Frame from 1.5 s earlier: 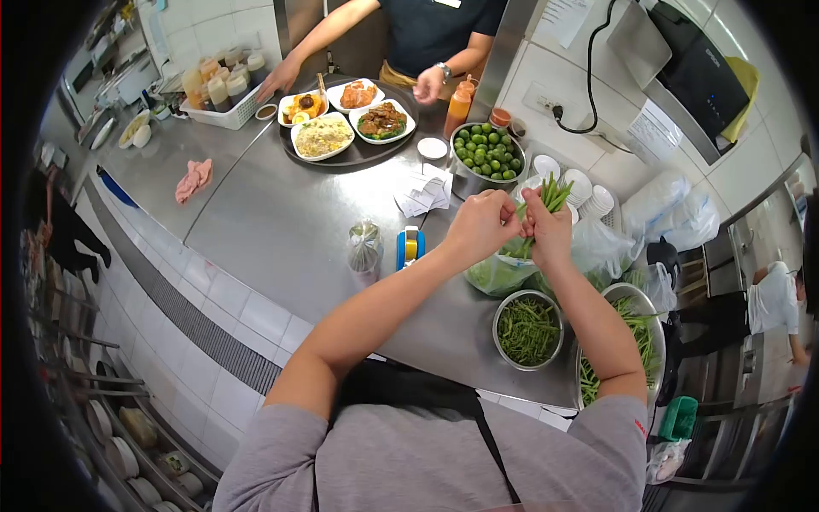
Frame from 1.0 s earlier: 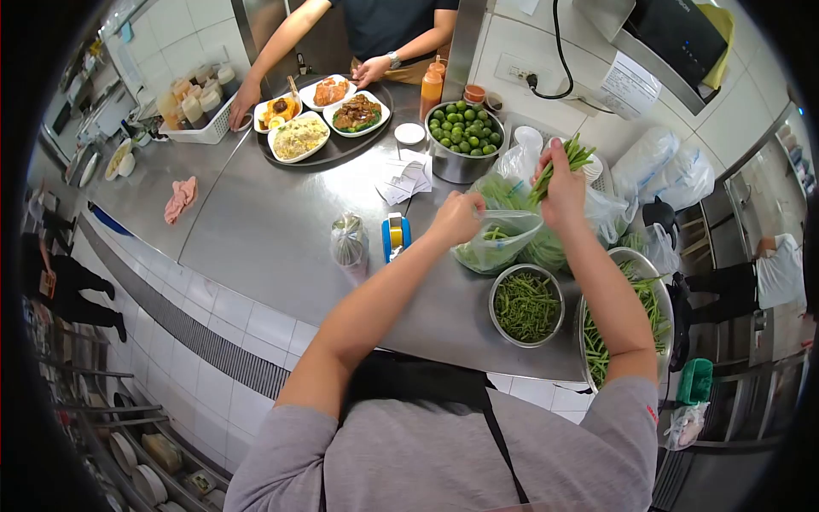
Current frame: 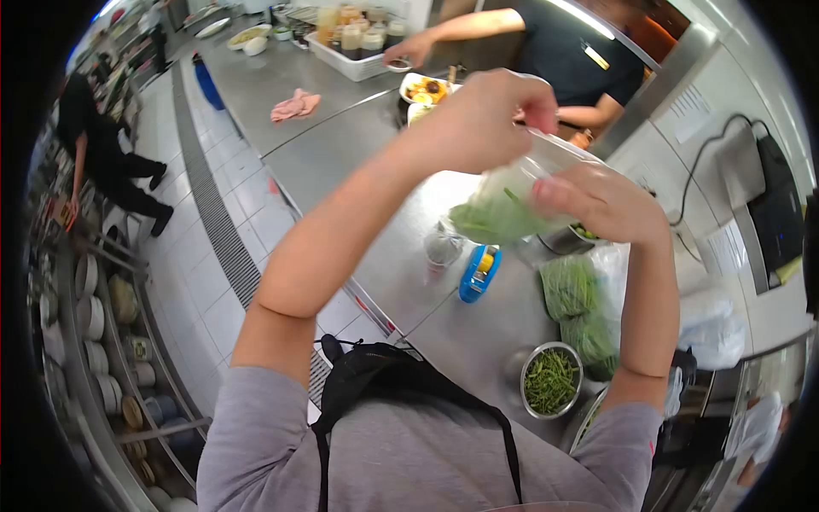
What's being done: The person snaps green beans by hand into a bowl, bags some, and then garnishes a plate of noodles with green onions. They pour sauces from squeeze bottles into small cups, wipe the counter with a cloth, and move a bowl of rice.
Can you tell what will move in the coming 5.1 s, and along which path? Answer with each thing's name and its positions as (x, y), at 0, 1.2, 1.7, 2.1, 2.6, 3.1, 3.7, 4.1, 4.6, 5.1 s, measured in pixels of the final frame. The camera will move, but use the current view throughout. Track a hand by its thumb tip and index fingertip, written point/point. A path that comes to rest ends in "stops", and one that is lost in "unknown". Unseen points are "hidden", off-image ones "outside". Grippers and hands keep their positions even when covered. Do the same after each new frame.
clear plastic bag of green beans: (509, 205) (226, 237) (242, 224) (282, 195) (357, 218) (293, 162) (285, 146) (306, 119) (507, 254) (361, 132)
left hand: (518, 131)/(535, 126) (208, 240)/(226, 217) (236, 226)/(251, 205) (270, 210)/(290, 188) (347, 175)/(347, 157) (312, 143)/(335, 124) (315, 131)/(317, 120) (327, 100)/(325, 101) (229, 112)/(229, 127) (161, 117)/(165, 121)
right hand: (537, 190)/(541, 207) (235, 196)/(233, 209) (226, 224)/(222, 186) (293, 190)/(306, 173) (350, 199)/(344, 197) (344, 167)/(347, 161) (341, 158)/(353, 150) (404, 126)/(412, 127) (556, 258)/(581, 270) (316, 93)/(320, 88)

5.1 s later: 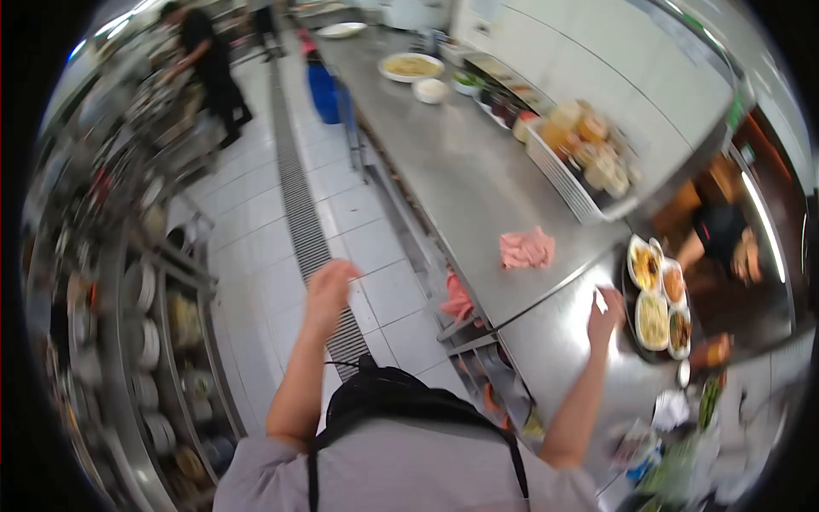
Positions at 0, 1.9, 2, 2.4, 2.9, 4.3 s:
pink cloth: (526, 248) (217, 112) (213, 117) (196, 97) (197, 110) (205, 81)
white plate of noodles: hidden (190, 24) (190, 24) (190, 24) (190, 24) (208, 37)
left hand: (345, 262)/(355, 274) (210, 102)/(211, 104) (213, 111)/(211, 113) (195, 77)/(198, 79) (200, 88)/(199, 89) (211, 58)/(211, 61)
right hand: (592, 292)/(597, 285) (219, 86)/(217, 87) (212, 91)/(210, 93) (204, 51)/(202, 53) (206, 34)/(209, 39) (225, 59)/(229, 58)

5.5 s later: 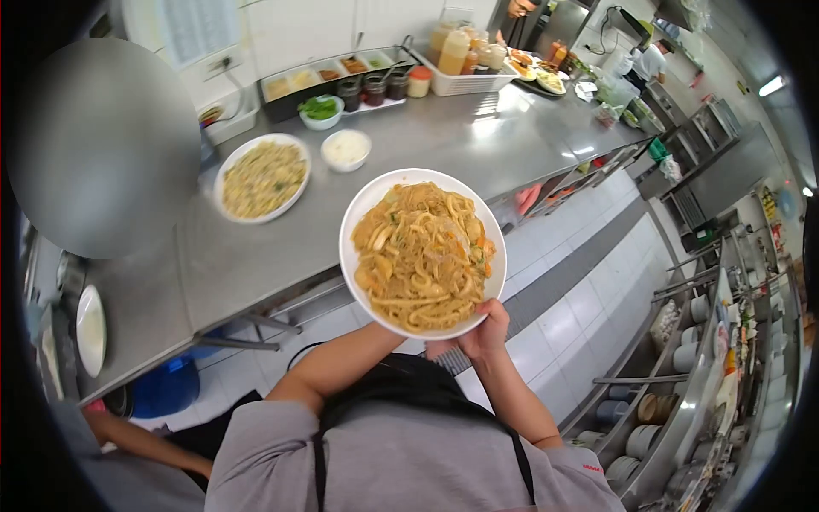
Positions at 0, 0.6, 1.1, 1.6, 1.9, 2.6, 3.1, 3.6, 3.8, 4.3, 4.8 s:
pink cloth: (439, 347) (396, 172) (407, 147) (428, 174) (422, 176) (426, 176) (420, 177) (410, 176) stops
white plate of noodles: (422, 253) (468, 151) (417, 127) stops
metal garnish spoon: (358, 42) (358, 42) (358, 42) (358, 42) (358, 42) (358, 42) (358, 42) (358, 42) (358, 42) (355, 52) (358, 59)
left hand: (428, 270)/(438, 274) (410, 170)/(406, 176) (405, 147)/(396, 150) (431, 157)/(429, 168) (422, 156)/(422, 168) (402, 159)/(409, 164) (394, 168)/(402, 167) (403, 167)/(405, 177) stops
right hand: (481, 305)/(467, 264) (507, 151)/(491, 152) (429, 51)/(431, 55) (383, 52)/(383, 55) (379, 61)/(378, 63) (399, 50)/(389, 53) (451, 80)/(443, 79) (382, 47)/(380, 49) (365, 43)/(363, 44) (362, 46)/(359, 48) (358, 55)/(358, 57)

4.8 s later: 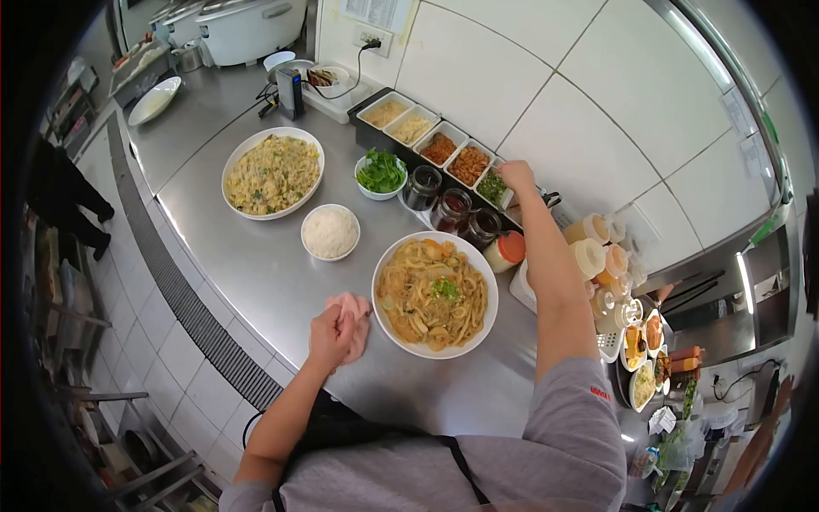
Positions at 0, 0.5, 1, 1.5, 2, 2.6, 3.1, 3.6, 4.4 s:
pink cloth: (352, 323) (351, 325) (353, 324) (360, 322) (358, 308) (438, 326) (379, 359) (332, 328) (437, 351)
white plate of noodles: (434, 294) (434, 294) (434, 294) (434, 294) (429, 324) (459, 387) (467, 396) (467, 396) (470, 407)
metal garnish spoon: (496, 172) (500, 195) (496, 231) hidden hidden hidden hidden hidden hidden
left hand: (349, 310)/(340, 321) (341, 305)/(339, 305) (344, 303)/(349, 288) (365, 312)/(356, 290) (376, 278)/(375, 265) (471, 319)/(465, 316) (374, 317)/(387, 327) (325, 292)/(339, 300) (463, 346)/(476, 347)
right hand: (499, 167)/(500, 171) (515, 202)/(508, 199) (513, 255)/(508, 244) (489, 321)/(504, 309) (454, 374)/(465, 357) (521, 351)/(530, 333) (396, 373)/(417, 361) (363, 409)/(361, 404) (485, 450)/(480, 444)

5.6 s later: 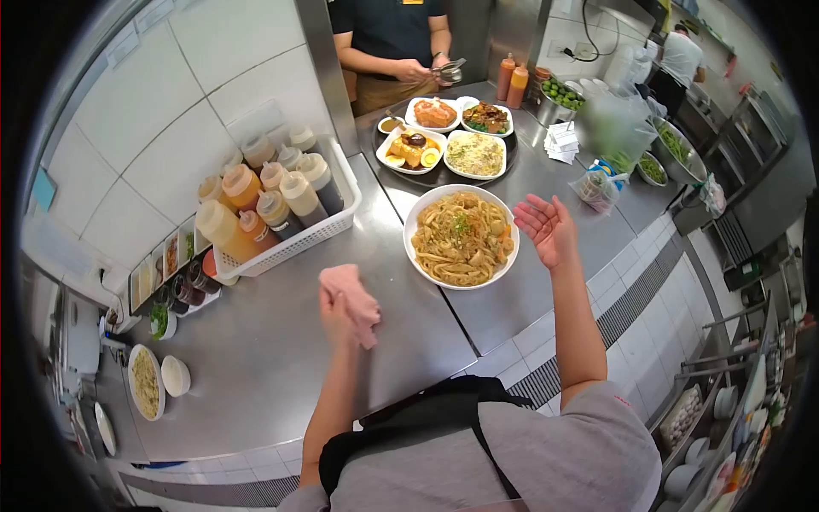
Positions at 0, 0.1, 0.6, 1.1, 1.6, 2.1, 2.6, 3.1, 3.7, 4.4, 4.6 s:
pink cloth: (352, 301) (332, 319) (222, 437) (258, 340) (399, 287) (414, 289) (429, 290) (443, 291) (469, 401) (345, 394) (341, 388)
white plate of noodles: (461, 237) (461, 237) (461, 237) (461, 237) (460, 236) (472, 282) (555, 227) (549, 227) (536, 213) stops
left hand: (340, 290)/(332, 273) (321, 309)/(311, 292) (208, 431)/(196, 423) (259, 328)/(240, 315) (405, 270)/(396, 243) (414, 290)/(427, 266) (566, 253)/(574, 234) (435, 266)/(427, 255) (467, 395)/(468, 388) (325, 388)/(323, 384) (323, 383)/(317, 385)
right hand: (556, 194)/(528, 196) (546, 190)/(515, 192) (331, 443)/(309, 449) (334, 418)/(332, 415) (500, 260)/(495, 262) (526, 305)/(514, 301) (603, 270)/(584, 255) (582, 250)/(578, 246) (584, 245)/(583, 251) (300, 331)/(292, 338) (223, 102)/(221, 113)

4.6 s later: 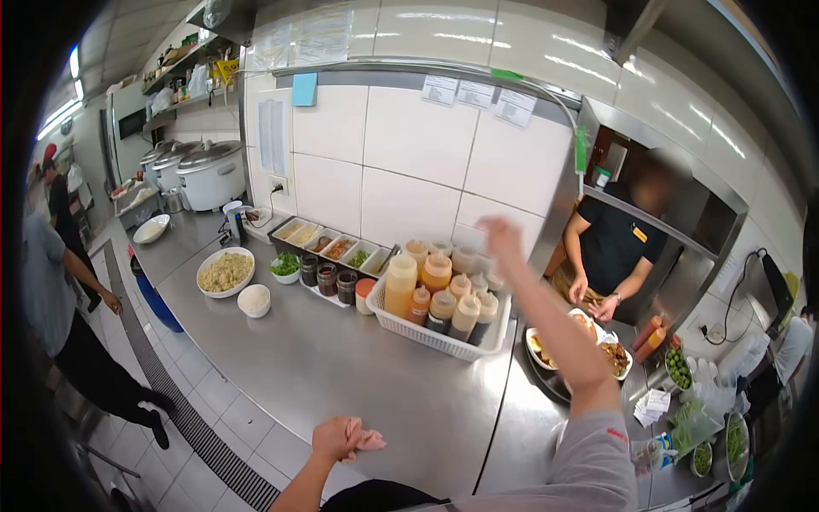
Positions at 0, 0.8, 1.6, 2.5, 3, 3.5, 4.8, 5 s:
pink cloth: (365, 439) (364, 438) (361, 433) (404, 436) (430, 447) stops
white paper order ticket: (439, 90) (382, 404) (412, 420) (645, 436) (663, 380) (651, 398) (632, 407) (632, 407)
left hand: (359, 425)/(352, 422) (360, 424)/(352, 419) (355, 414)/(339, 392) (398, 430)/(391, 422) (427, 441)/(416, 435) stops
right hand: (486, 221)/(478, 225) (392, 406)/(391, 387) (421, 415)/(419, 410) (662, 440)/(664, 433) (679, 379)/(680, 375) (665, 397)/(671, 388) (681, 389)/(688, 375) (691, 387)/(700, 374)

